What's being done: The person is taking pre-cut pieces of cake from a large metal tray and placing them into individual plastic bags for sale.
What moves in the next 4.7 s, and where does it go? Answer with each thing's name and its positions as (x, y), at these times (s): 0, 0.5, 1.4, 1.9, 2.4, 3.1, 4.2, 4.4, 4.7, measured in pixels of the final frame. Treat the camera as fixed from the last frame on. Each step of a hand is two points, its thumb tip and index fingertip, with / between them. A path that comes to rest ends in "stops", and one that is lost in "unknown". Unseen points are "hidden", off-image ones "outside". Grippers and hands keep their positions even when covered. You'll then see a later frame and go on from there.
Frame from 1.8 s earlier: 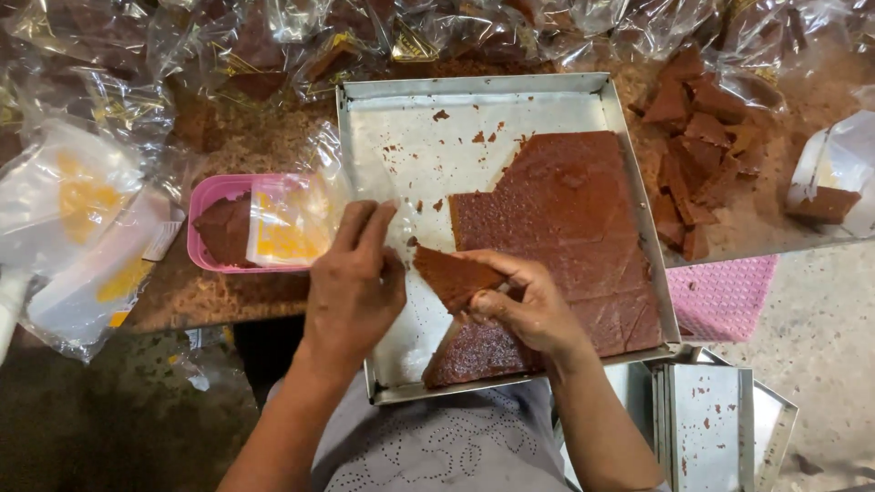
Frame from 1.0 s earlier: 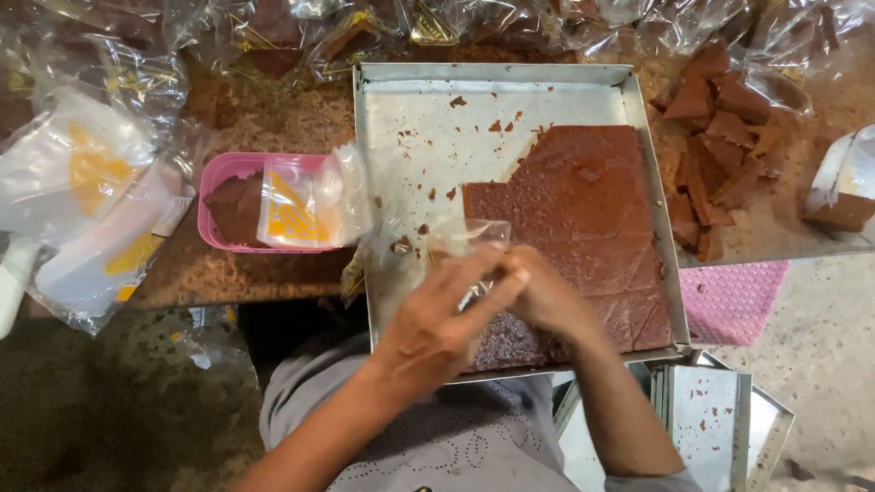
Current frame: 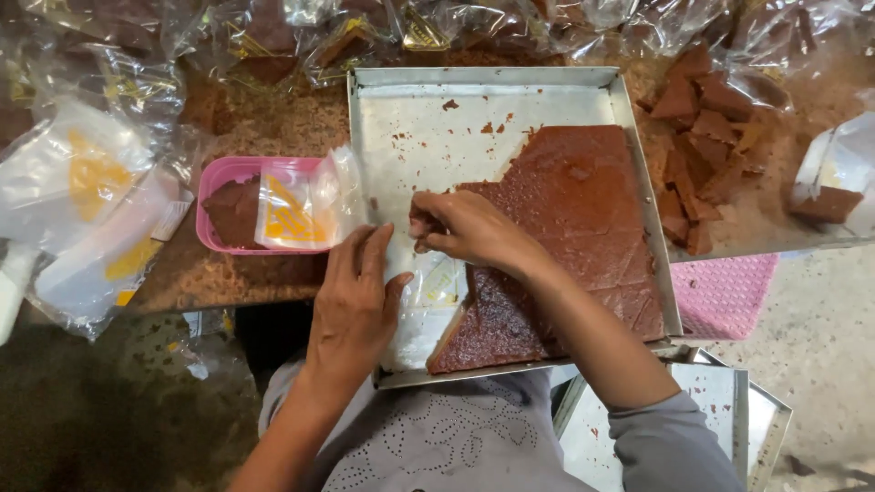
clear printed plastic bag: (435, 280) (459, 253) (498, 251) (439, 224) (379, 152) (452, 168) (487, 231) (471, 324) hidden
brown cake piece: (473, 191) (473, 191) (473, 191) (473, 191) (473, 210) (507, 253) (467, 232) (461, 331) hidden
left hand: (408, 268)/(388, 223) (420, 271)/(422, 246) (398, 196)/(389, 211) (401, 218)/(374, 222) (387, 217)/(400, 186) (457, 253)/(483, 183) (333, 187)/(314, 162) (339, 198)/(313, 167) (327, 194)/(303, 190)
right hand: (428, 246)/(418, 229) (513, 202)/(523, 169) (500, 210)/(494, 201) (475, 235)/(463, 222) (476, 216)/(457, 198) (505, 261)/(517, 227) (488, 271)/(478, 265) (497, 334)/(475, 332) (630, 134)/(636, 68)

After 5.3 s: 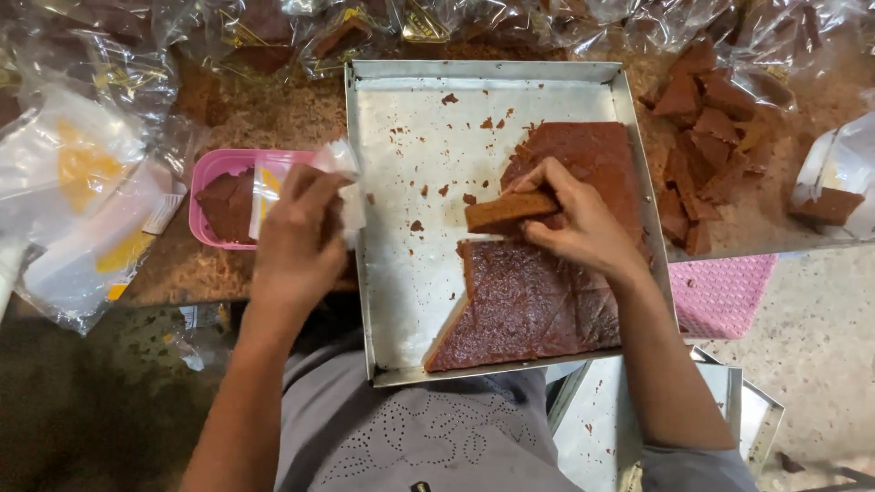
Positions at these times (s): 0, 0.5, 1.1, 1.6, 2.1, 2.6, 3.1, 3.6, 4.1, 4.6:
brown cake piece: (510, 212) (523, 240) (575, 213) (575, 213) (575, 213) (575, 213) (575, 213) (567, 211) (534, 231) (518, 243)
brown cake piece: (484, 262) (484, 262) (481, 267) (508, 231) (504, 250) (438, 195) (491, 322) hidden hidden hidden
clear printed plastic bag: (312, 184) (349, 158) (360, 161) (371, 168) (424, 192) (452, 187) (495, 327) hidden hidden hidden
clear printed plastic bag: hidden hidden hidden hidden hidden hidden hidden hidden (308, 196) (340, 148)
left hand: (340, 223)/(356, 182) (388, 234)/(397, 167) (385, 235)/(404, 173) (404, 235)/(417, 180) (457, 270)/(481, 203) (475, 266)/(514, 232) (335, 190)/(301, 151) (321, 205)/(309, 185) (313, 222)/(310, 197) (377, 241)/(394, 188)
right hand: (526, 239)/(524, 198) (541, 267)/(540, 212) (494, 281)/(455, 231) (509, 247)/(502, 210) (483, 260)/(507, 236) (464, 258)/(456, 245) (521, 340)/(509, 349) (560, 218)/(579, 199) (528, 251)/(542, 225) (520, 280)/(516, 223)

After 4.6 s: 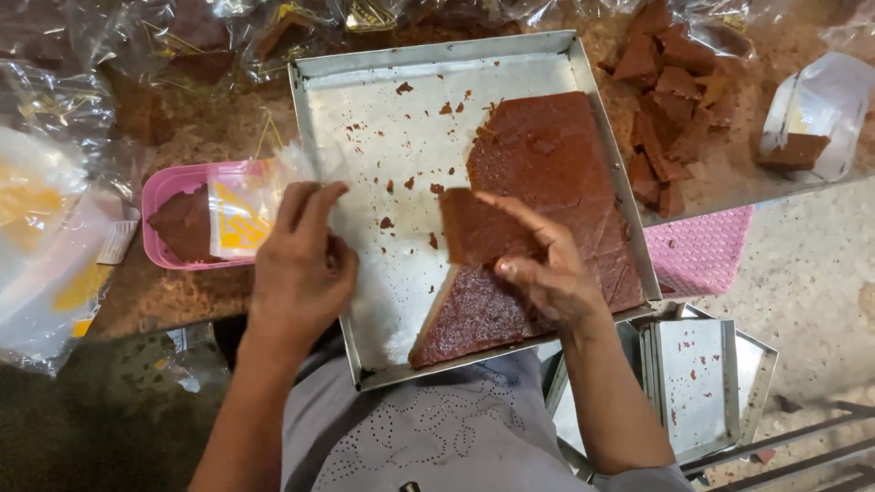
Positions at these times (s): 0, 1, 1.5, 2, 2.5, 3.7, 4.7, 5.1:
brown cake piece: (481, 230) (407, 212) (426, 227) (429, 222) (420, 227) hidden hidden hidden
clear printed plastic bag: (284, 153) (393, 212) (435, 230) (441, 231) (436, 232) hidden hidden hidden
brown cake piece: (436, 339) (436, 339) (436, 339) (436, 339) (436, 339) (436, 339) (413, 257) (432, 213)
clear printed plastic bag: hidden hidden hidden hidden hidden (259, 206) (293, 180) (370, 187)
left hand: (339, 245)/(347, 188) (430, 265)/(432, 199) (448, 282)/(470, 245) (420, 246)/(403, 207) (466, 276)/(448, 243) (290, 191)/(263, 188) (320, 228)/(320, 171) (429, 262)/(436, 191)
right hand: (486, 268)/(478, 209) (434, 257)/(433, 248) (463, 256)/(459, 231) (466, 270)/(465, 253) (422, 308)/(431, 286) (499, 36)/(500, 27) (441, 270)/(414, 232) (441, 235)/(455, 218)

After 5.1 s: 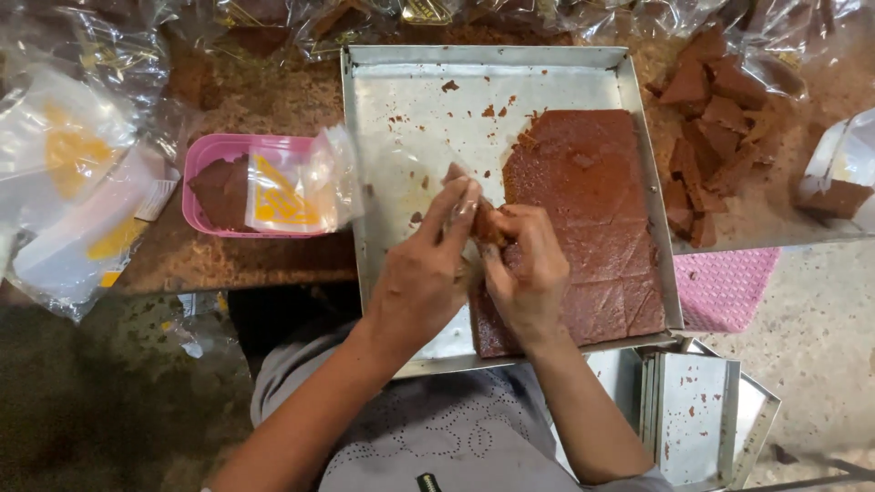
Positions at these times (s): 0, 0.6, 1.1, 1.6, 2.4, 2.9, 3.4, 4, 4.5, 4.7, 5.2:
brown cake piece: (476, 212) (519, 191) hidden hidden hidden hidden hidden hidden hidden hidden hidden
clear printed plastic bag: (417, 178) (530, 183) hidden hidden hidden hidden hidden hidden hidden hidden hidden
brown cake piece: (506, 269) (506, 269) (504, 268) (500, 224) (435, 178) (522, 162) hidden hidden hidden hidden hidden
clear printed plastic bag: hidden hidden (315, 185) (310, 178) (431, 170) (532, 149) hidden hidden hidden hidden hidden
brown cake piece: (495, 309) (495, 309) (495, 309) (495, 309) (495, 309) (495, 309) (491, 318) (490, 240) (435, 184) (440, 173) hidden
clear printed plastic bag: hidden hidden hidden hidden hidden hidden (309, 182) (330, 156) (428, 173) (460, 173) hidden
left hand: (463, 259)/(483, 190) (362, 171)/(345, 171) (326, 178)/(295, 173) (323, 201)/(336, 180) (467, 248)/(501, 200) (353, 180)/(307, 124) (326, 182)/(299, 176) (371, 218)/(392, 169) (468, 252)/(495, 196) (497, 263)/(522, 238) (301, 190)/(295, 145)
right hand: (478, 235)/(495, 219) (577, 174)/(548, 175) (509, 278)/(481, 236) (515, 261)/(501, 205) (461, 237)/(459, 210) (563, 123)/(554, 86) (503, 334)/(460, 302) (529, 247)/(518, 202) (452, 233)/(463, 214) (463, 236)/(474, 223) (608, 41)/(596, 5)

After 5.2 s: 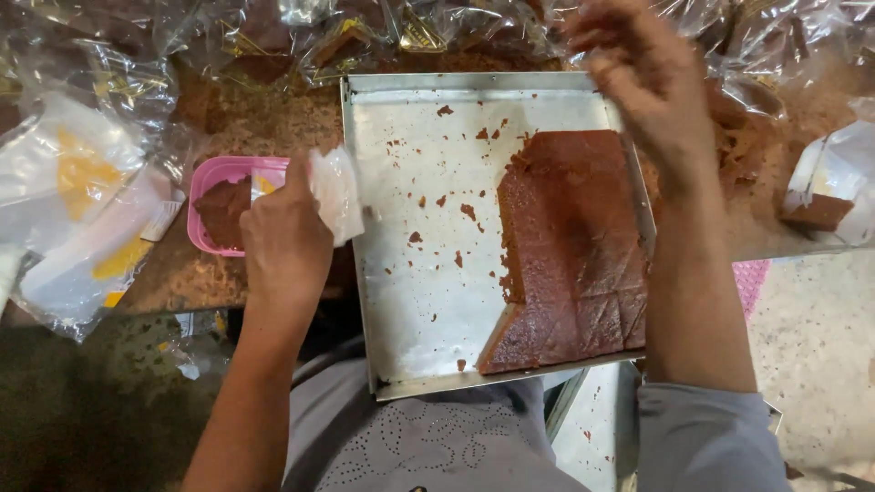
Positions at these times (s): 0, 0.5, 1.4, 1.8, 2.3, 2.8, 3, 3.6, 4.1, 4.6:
brown cake piece: (520, 178) (522, 173) (489, 245) (471, 215) (470, 255) hidden hidden hidden hidden hidden
clear printed plastic bag: (312, 198) (307, 205) (349, 168) (435, 205) (474, 251) hidden hidden hidden hidden hidden
brown cake piece: (518, 212) (518, 212) (518, 212) (518, 212) (518, 212) (513, 208) (515, 218) (473, 252) (486, 243) (513, 261)
clear printed plastic bag: hidden hidden hidden hidden hidden (315, 197) (316, 202) (391, 184) (369, 183) (387, 217)
left hand: (305, 208)/(300, 165) (305, 221)/(313, 189) (394, 247)/(409, 178) (468, 281)/(494, 208) (450, 244)/(470, 208) (305, 196)/(290, 189) (296, 199)/(294, 191) (424, 241)/(439, 189) (378, 210)/(413, 182) (416, 254)/(431, 236)
right hand: (594, 69)/(583, 37) (544, 176)/(527, 148) (512, 268)/(495, 218) (475, 257)/(487, 245) (506, 253)/(497, 248) (534, 223)/(498, 182) (532, 226)/(523, 191) (491, 268)/(495, 228) (495, 259)/(512, 236) (523, 270)/(541, 250)

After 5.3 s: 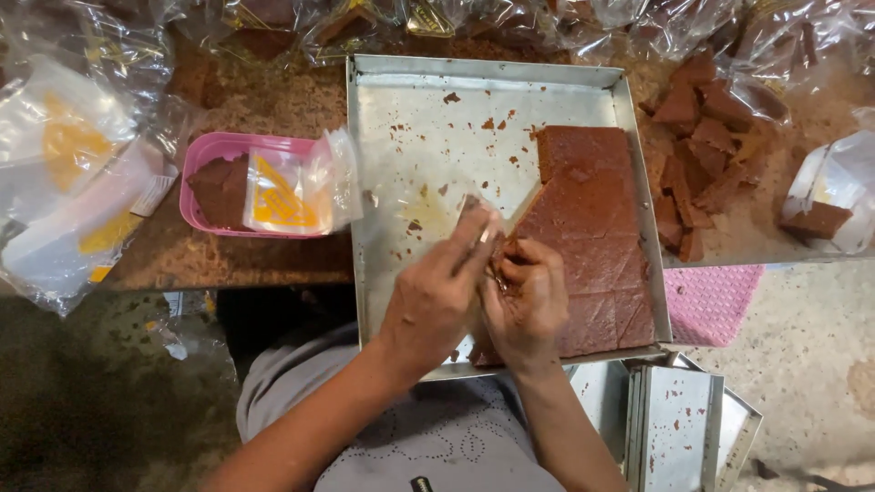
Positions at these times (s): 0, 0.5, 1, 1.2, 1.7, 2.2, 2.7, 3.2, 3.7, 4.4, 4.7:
brown cake piece: (485, 232) (475, 202) hidden hidden hidden hidden hidden hidden hidden hidden hidden
clear printed plastic bag: (437, 212) (479, 205) hidden hidden hidden hidden hidden hidden hidden hidden hidden
brown cake piece: (544, 223) (544, 223) (544, 223) (534, 226) (509, 230) (476, 198) (561, 206) hidden hidden hidden hidden
clear printed plastic bag: hidden hidden (316, 183) (314, 182) (338, 167) (453, 180) (564, 199) hidden hidden hidden hidden
brown cake piece: (554, 145) (554, 145) (554, 145) (554, 145) (554, 145) (554, 145) (554, 145) (551, 151) (555, 156) (480, 244) (468, 221)
clear printed plastic bag: hidden hidden hidden hidden hidden hidden hidden (312, 182) (311, 183) (393, 178) (418, 174)
left hand: (469, 257)/(495, 224) (496, 273)/(521, 250) (296, 185)/(295, 140) (319, 171)/(300, 165) (396, 229)/(419, 168) (474, 253)/(508, 217) (383, 202)/(371, 141) (313, 180)/(289, 169) (303, 200)/(304, 191) (433, 256)/(455, 187) (444, 257)/(469, 178)
right hand: (486, 258)/(507, 270) (480, 260)/(470, 234) (602, 153)/(594, 106) (546, 239)/(527, 202) (534, 236)/(513, 198) (493, 238)/(513, 212) (581, 174)/(576, 154) (567, 162)/(545, 136) (578, 159)/(555, 133) (482, 259)/(493, 221) (473, 241)/(487, 230)

